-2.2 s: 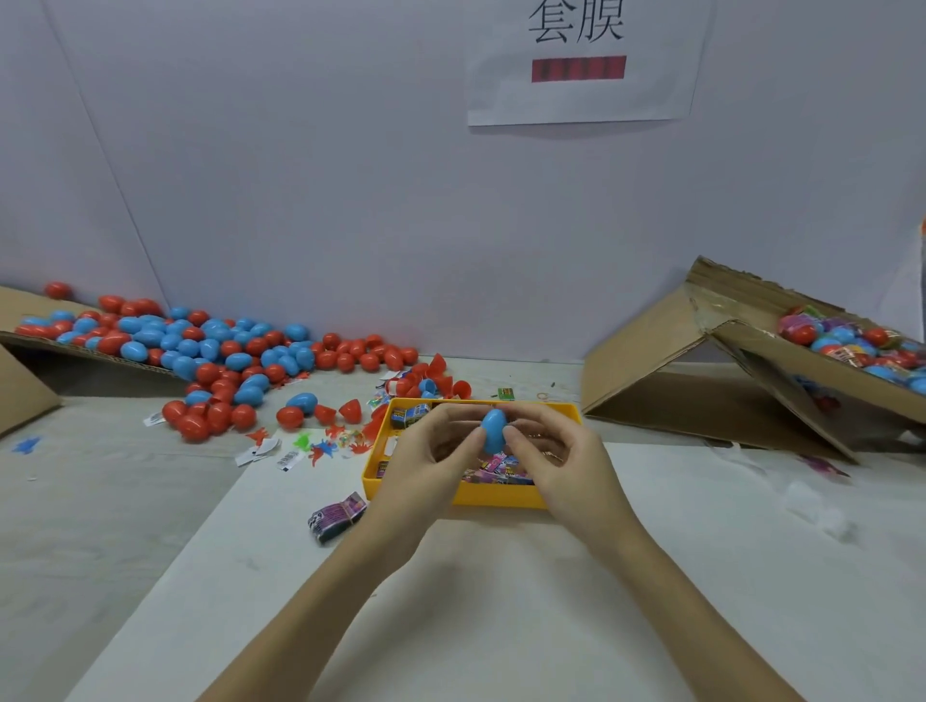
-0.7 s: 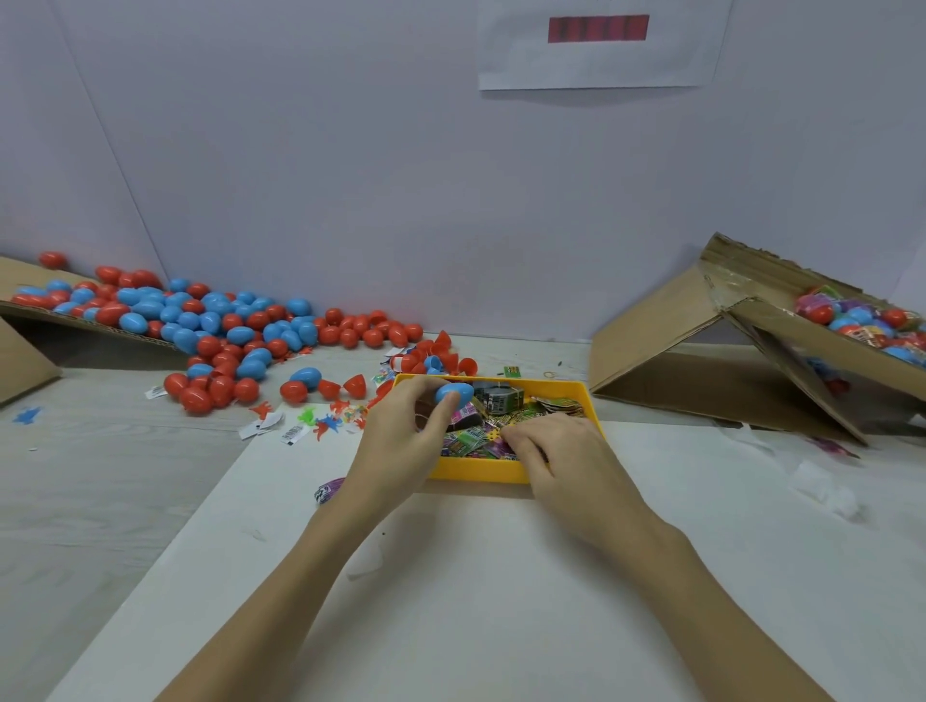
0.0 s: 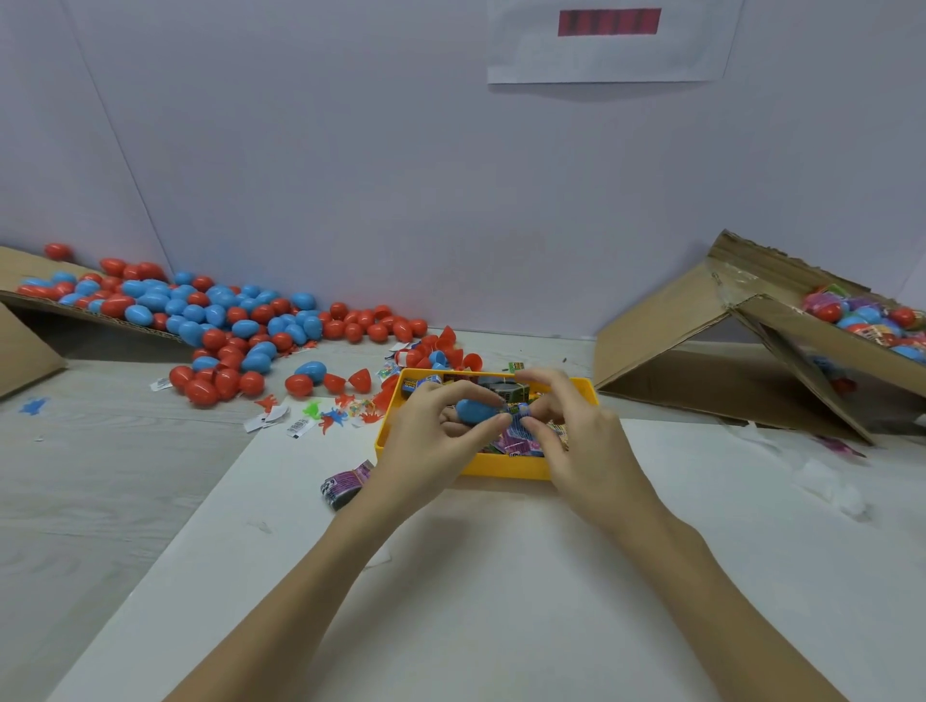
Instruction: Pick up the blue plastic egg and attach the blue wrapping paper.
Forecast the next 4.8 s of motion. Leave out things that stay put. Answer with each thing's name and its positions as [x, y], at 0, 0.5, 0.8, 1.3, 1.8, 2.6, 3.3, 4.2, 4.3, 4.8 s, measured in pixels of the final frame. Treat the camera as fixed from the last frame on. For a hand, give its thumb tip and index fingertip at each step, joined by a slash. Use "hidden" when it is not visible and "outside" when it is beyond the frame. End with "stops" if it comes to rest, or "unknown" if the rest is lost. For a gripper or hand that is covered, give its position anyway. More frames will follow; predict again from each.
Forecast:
blue plastic egg: [476, 411] [466, 408] [470, 398] [469, 399] [464, 407] [490, 395] [495, 406] stops
blue wrapper sleeve: [518, 414] [514, 413] [511, 407] [514, 404] [531, 405] [533, 408] [527, 415] [520, 390] stops
left hand: [507, 416]/[501, 401] [497, 409]/[493, 405] [494, 399]/[492, 392] [499, 397]/[494, 390] [478, 405]/[479, 383] [491, 395]/[500, 371] [498, 407]/[493, 383] [502, 402]/[507, 394] stops
right hand: [527, 418]/[516, 375] [531, 412]/[531, 399] [521, 403]/[522, 407] [519, 401]/[522, 388] [546, 397]/[537, 409] [544, 400]/[539, 407] [542, 401]/[530, 407] [522, 401]/[523, 375] stops

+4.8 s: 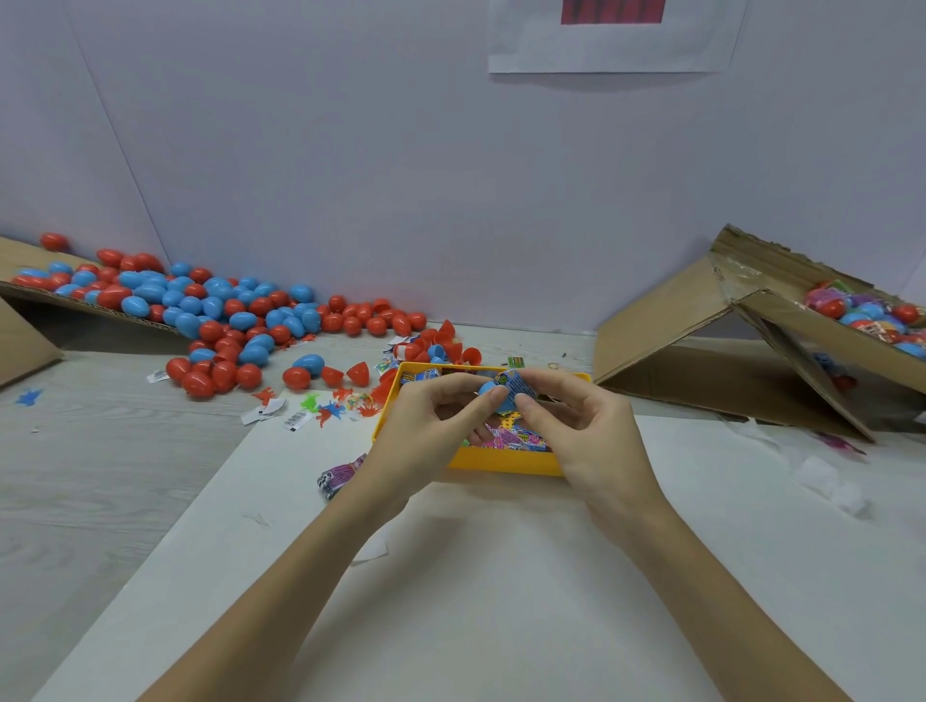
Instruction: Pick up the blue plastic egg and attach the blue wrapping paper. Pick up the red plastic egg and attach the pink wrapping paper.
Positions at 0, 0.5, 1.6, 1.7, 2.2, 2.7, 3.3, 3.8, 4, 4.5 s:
blue plastic egg: [499, 395] [504, 378] [506, 394] [507, 394] [513, 397] [501, 394] [502, 400] [508, 401] [566, 347] [817, 277]
blue wrapper sleeve: [514, 386] [516, 375] [509, 397] [510, 396] [516, 396] [507, 393] [502, 403] [513, 399] [569, 354] [815, 278]
left hand: [497, 390]/[504, 384] [506, 399]/[501, 354] [494, 382]/[511, 355] [497, 384]/[514, 355] [506, 420]/[516, 372] [508, 411]/[508, 370] [509, 418]/[514, 362] [500, 403]/[502, 373] [470, 378]/[480, 364] [446, 405]/[429, 374]
right hand: [519, 397]/[516, 369] [532, 382]/[520, 370] [513, 383]/[490, 385] [518, 381]/[491, 381] [501, 396]/[505, 396] [509, 387]/[512, 394] [521, 381]/[515, 396] [515, 399]/[511, 388] [579, 343]/[561, 343] [566, 369]/[541, 369]

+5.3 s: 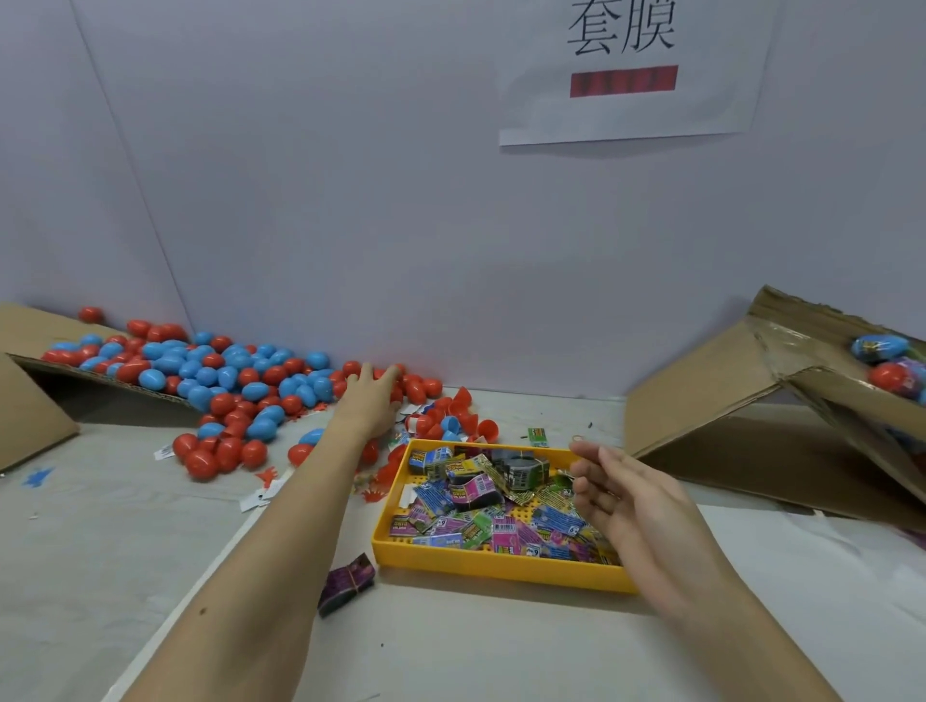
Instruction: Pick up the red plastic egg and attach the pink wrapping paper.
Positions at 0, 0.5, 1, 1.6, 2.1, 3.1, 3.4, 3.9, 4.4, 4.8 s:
red plastic egg: hidden [411, 395] [525, 472] [525, 479] [485, 453] [473, 454] [475, 460] [499, 471] [510, 482] [508, 481]
pink wrapper sleeve: hidden hidden hidden hidden hidden hidden [533, 517] [552, 480] [544, 483] [537, 481]
left hand: [392, 400]/[396, 367] [429, 394]/[433, 379] [521, 472]/[525, 451] [509, 474]/[523, 463] [484, 460]/[490, 441] [470, 452]/[471, 438] [474, 455]/[474, 442] [496, 472]/[497, 451] [506, 480]/[510, 462] [507, 482]/[509, 460]
right hand: [599, 454]/[569, 449] [602, 455]/[570, 451] [541, 490]/[527, 455] [541, 473]/[540, 454] [557, 475]/[539, 476] [513, 509]/[507, 499] [531, 504]/[523, 504] [566, 477]/[569, 461] [561, 475]/[555, 472] [558, 475]/[548, 471]

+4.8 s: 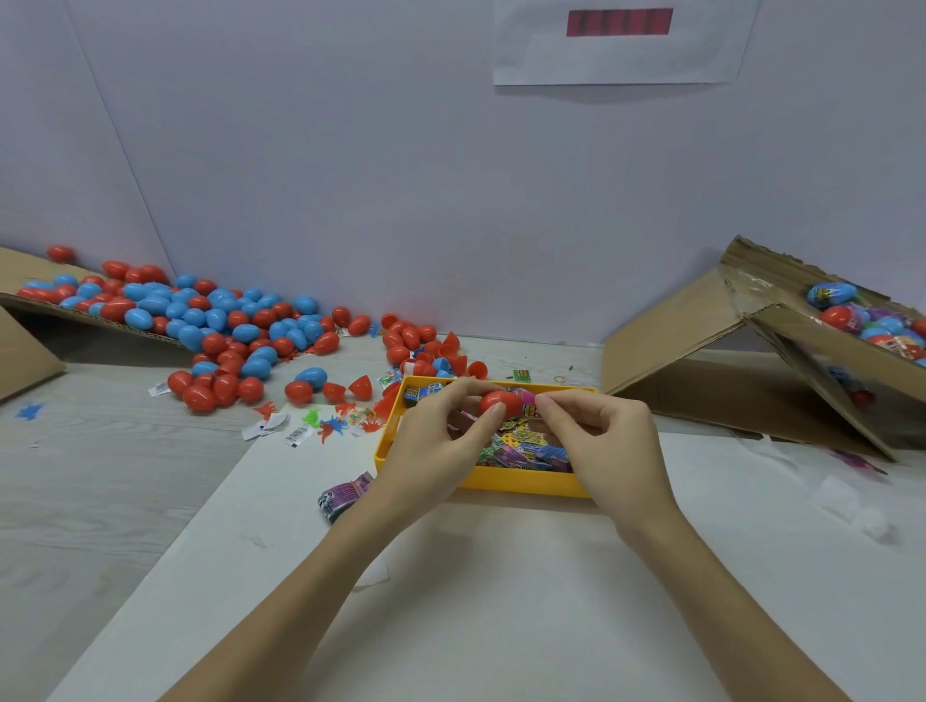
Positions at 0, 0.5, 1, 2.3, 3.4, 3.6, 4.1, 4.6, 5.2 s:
left hand: [500, 403]/[501, 387] [490, 388]/[489, 371] [506, 402]/[510, 390] [517, 412]/[519, 387] [512, 415]/[517, 385] [513, 417]/[516, 385] [518, 412]/[516, 378] [517, 413]/[521, 352] [503, 405]/[525, 371]
right hand: [546, 398]/[536, 395] [542, 400]/[534, 393] [544, 394]/[535, 385] [540, 399]/[539, 390] [532, 400]/[525, 393] [528, 401]/[522, 394] [530, 394]/[519, 389] [526, 388]/[501, 394] [522, 390]/[494, 400]

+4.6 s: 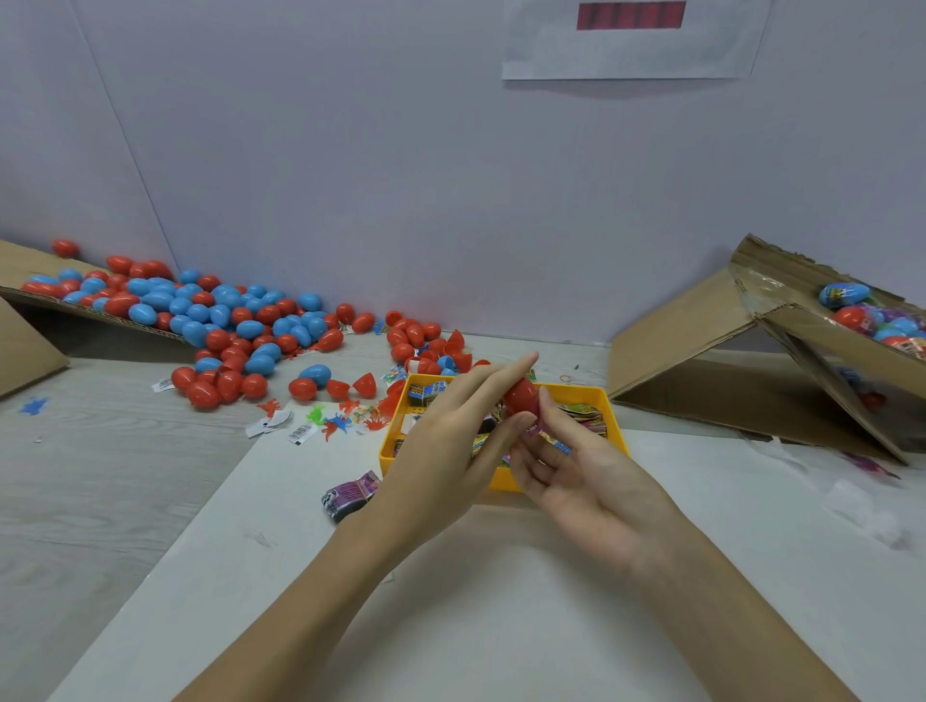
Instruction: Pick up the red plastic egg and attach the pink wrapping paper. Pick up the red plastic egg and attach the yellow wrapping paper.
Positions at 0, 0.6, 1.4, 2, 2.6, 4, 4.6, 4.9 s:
red plastic egg: [522, 401] [523, 411] [524, 397] [517, 404] [518, 402] [861, 316] stops
pink wrapper sleeve: [530, 412] [529, 414] [531, 397] [521, 405] [519, 403] [877, 315] stops
red plastic egg: hidden hidden hidden hidden hidden hidden [421, 355] [496, 407]
left hand: [524, 413]/[529, 351] [510, 405]/[533, 370] [515, 403]/[527, 371] [514, 405]/[527, 367] [507, 399]/[514, 376] [422, 330]/[418, 329] [442, 356]/[424, 349] [502, 398]/[496, 396]
right hand: [534, 388]/[508, 394] [529, 389]/[501, 400] [530, 402]/[528, 385] [536, 402]/[519, 393] [533, 405]/[527, 373] [590, 384]/[562, 394] [580, 390]/[556, 403] [557, 399]/[545, 375]

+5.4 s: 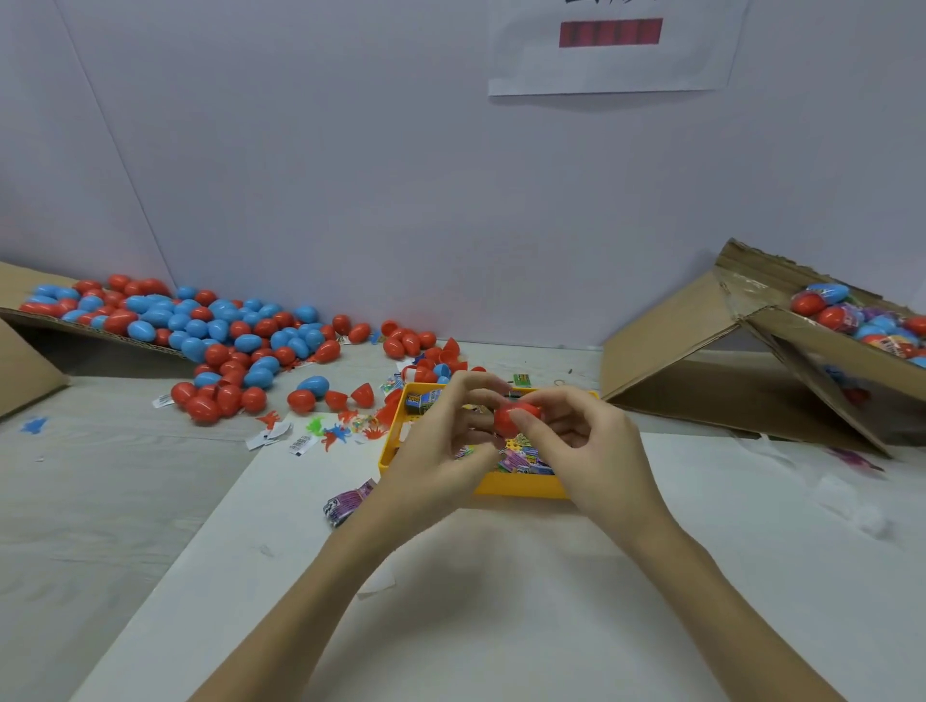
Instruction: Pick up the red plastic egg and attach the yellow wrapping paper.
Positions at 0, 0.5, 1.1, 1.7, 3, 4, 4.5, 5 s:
red plastic egg: [517, 418] [499, 426] [470, 411] [467, 413] [460, 421] [503, 418] [500, 418] [496, 413]
yellow-green wrapper sleeve: hidden hidden [491, 453] [485, 449] [506, 408] [533, 419] [525, 407] [515, 401]
left hand: [494, 439]/[510, 394] [517, 431]/[504, 399] [484, 408]/[475, 394] [485, 412]/[477, 397] [496, 420]/[490, 410] [513, 428]/[505, 400] [511, 428]/[504, 397] [507, 418]/[510, 390]
right hand: [515, 413]/[520, 406] [518, 414]/[513, 409] [513, 445]/[502, 443] [492, 448]/[488, 466] [553, 394]/[527, 398] [538, 396]/[536, 415] [518, 411]/[524, 398] [515, 416]/[515, 388]

